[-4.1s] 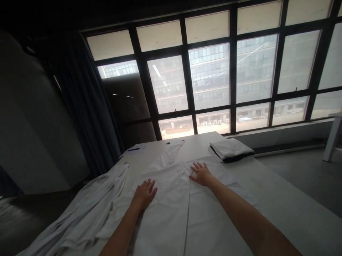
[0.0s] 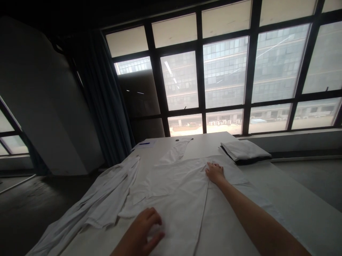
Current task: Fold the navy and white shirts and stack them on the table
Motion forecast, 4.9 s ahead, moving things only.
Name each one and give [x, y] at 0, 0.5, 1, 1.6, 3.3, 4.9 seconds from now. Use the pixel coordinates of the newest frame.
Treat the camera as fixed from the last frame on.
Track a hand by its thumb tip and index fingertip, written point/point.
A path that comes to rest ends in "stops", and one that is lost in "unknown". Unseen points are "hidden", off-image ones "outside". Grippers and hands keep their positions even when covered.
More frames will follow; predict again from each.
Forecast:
white shirt: [192, 203] [194, 200] [195, 200] [196, 203] [208, 211] [207, 205]
left hand: [161, 238]/[161, 231] [202, 252]/[197, 247] [201, 255]/[205, 234] [195, 246]/[202, 228] [169, 221]/[169, 224] [168, 163]/[166, 163]
right hand: [207, 169]/[208, 163] [207, 168]/[209, 161] [206, 170]/[210, 162] [193, 186]/[193, 175] [241, 202]/[240, 191] [237, 179]/[237, 172]

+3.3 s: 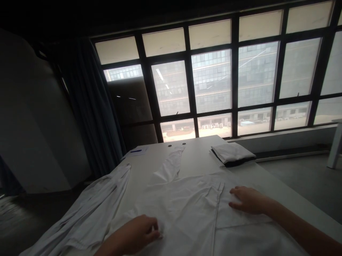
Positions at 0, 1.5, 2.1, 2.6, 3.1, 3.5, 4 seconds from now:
left hand: [158, 232]/[158, 235] [160, 170]/[158, 171] [162, 170]/[160, 172] [158, 174]/[156, 176] unknown
right hand: [229, 204]/[229, 193] [226, 181]/[226, 175] [227, 182]/[226, 175] [227, 182]/[226, 175] [226, 181]/[226, 175] [226, 180]/[225, 176] [180, 198]/[180, 187]

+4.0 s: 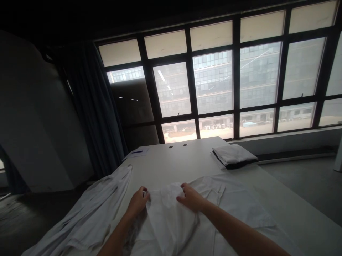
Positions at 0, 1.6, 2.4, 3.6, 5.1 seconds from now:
white shirt: [198, 217] [194, 217] [192, 218] stops
left hand: [149, 194]/[148, 192] [147, 183]/[145, 185] [146, 183]/[147, 184] [155, 184]/[156, 183] [158, 202]/[156, 191]
right hand: [179, 200]/[180, 189] [176, 179]/[177, 179] [180, 182]/[177, 178] [193, 194]/[192, 183] [212, 229]/[218, 238]

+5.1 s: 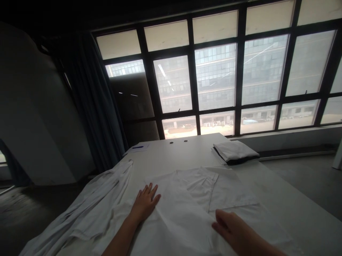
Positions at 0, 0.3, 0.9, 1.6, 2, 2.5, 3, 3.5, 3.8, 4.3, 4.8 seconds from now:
left hand: [159, 195]/[157, 185] [160, 195]/[157, 185] [174, 177]/[178, 174] [177, 172]/[178, 171] [159, 175]/[157, 176] [145, 177]/[143, 181] [176, 179]/[179, 176] [177, 174]/[178, 176] [177, 178]/[178, 173] [150, 180]/[148, 178] [147, 182]/[144, 188]
right hand: [214, 222]/[220, 231] [229, 241]/[229, 230] [236, 239]/[234, 228] outside/[249, 248] [249, 252]/[249, 246] [240, 245]/[238, 242] [235, 237]/[234, 235] [239, 241]/[233, 236] [238, 239]/[233, 236] unknown

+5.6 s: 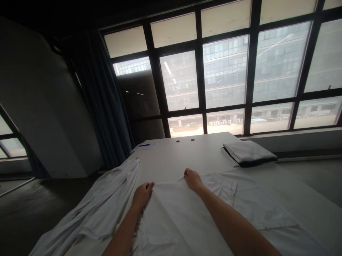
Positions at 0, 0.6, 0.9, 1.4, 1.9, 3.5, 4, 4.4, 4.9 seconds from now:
white shirt: [202, 217] [202, 216] [202, 214] [202, 214] [202, 214] [201, 207] [198, 199] stops
left hand: [153, 182]/[151, 191] [160, 184]/[162, 183] [180, 203]/[177, 188] [158, 215]/[157, 199] [172, 226]/[175, 204] [135, 228]/[135, 232] [145, 203]/[145, 209] [143, 210]/[140, 217] [141, 211]/[140, 214]
right hand: [186, 176]/[185, 175] [186, 174]/[183, 172] [177, 194]/[176, 184] [238, 185]/[235, 175] [232, 211]/[227, 192] [297, 227]/[297, 229] [270, 198]/[267, 200] [271, 201]/[271, 205] [269, 200]/[273, 205]

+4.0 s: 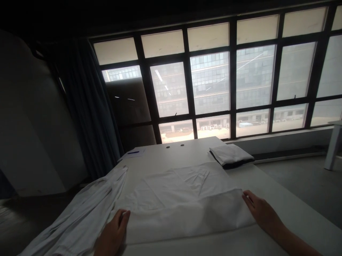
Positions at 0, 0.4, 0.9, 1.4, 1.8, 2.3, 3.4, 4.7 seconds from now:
white shirt: [183, 203] [183, 204] [182, 204] [182, 204] [182, 203] [181, 202] [181, 205] [188, 222]
left hand: [129, 212]/[129, 218] [127, 219]/[123, 227] [125, 221]/[124, 224] [119, 230]/[124, 219] [166, 228]/[174, 217] [200, 224]/[197, 203] [145, 220]/[144, 205] [151, 193]/[146, 196]
right hand: [243, 195]/[242, 198] [245, 198]/[246, 202] [244, 198]/[247, 202] [245, 198]/[246, 202] [245, 198]/[246, 201] [245, 196]/[245, 200] [234, 212]/[231, 194] [235, 180]/[234, 182]

